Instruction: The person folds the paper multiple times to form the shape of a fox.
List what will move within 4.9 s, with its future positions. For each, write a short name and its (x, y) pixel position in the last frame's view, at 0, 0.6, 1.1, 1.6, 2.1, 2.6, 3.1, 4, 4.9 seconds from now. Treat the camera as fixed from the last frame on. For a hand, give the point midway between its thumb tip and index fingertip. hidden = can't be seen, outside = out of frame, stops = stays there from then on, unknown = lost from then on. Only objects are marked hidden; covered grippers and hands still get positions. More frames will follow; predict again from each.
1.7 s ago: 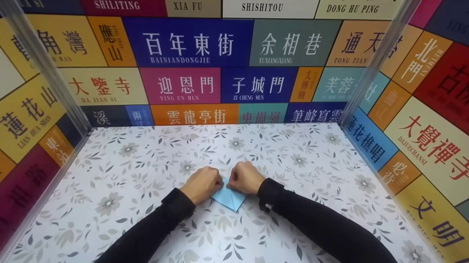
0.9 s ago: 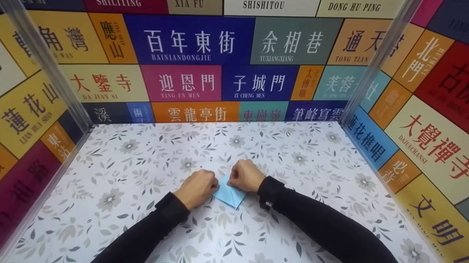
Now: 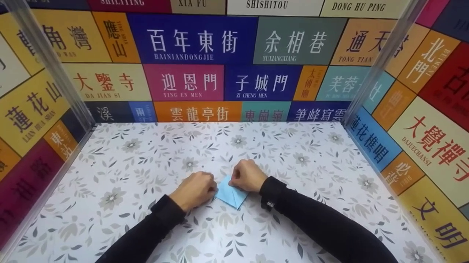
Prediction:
left hand: (215, 190) (210, 195) (211, 195) (220, 186) (226, 185) (223, 188) (226, 189) (228, 187) (223, 184)

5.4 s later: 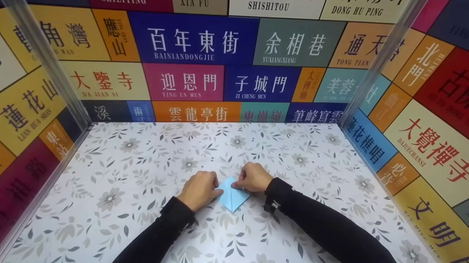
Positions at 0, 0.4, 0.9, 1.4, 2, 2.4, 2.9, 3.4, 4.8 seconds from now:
light blue folded paper: (232, 194) (233, 195) (233, 195) (235, 186) (236, 163) (229, 166) (230, 178) (231, 182) (234, 182)
left hand: (223, 186) (223, 186) (224, 185) (220, 173) (213, 156) (212, 154) (213, 155) (216, 158) (234, 185)
right hand: (241, 182) (239, 180) (238, 179) (242, 170) (245, 154) (242, 163) (241, 185) (239, 193) (243, 188)

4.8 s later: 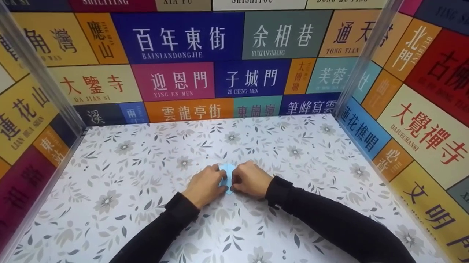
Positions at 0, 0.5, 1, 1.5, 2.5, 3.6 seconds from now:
left hand: (229, 180) (230, 182) (229, 182) (229, 182) (222, 178) (213, 173)
right hand: (237, 183) (238, 184) (242, 177) (247, 168) (235, 184) (236, 184)

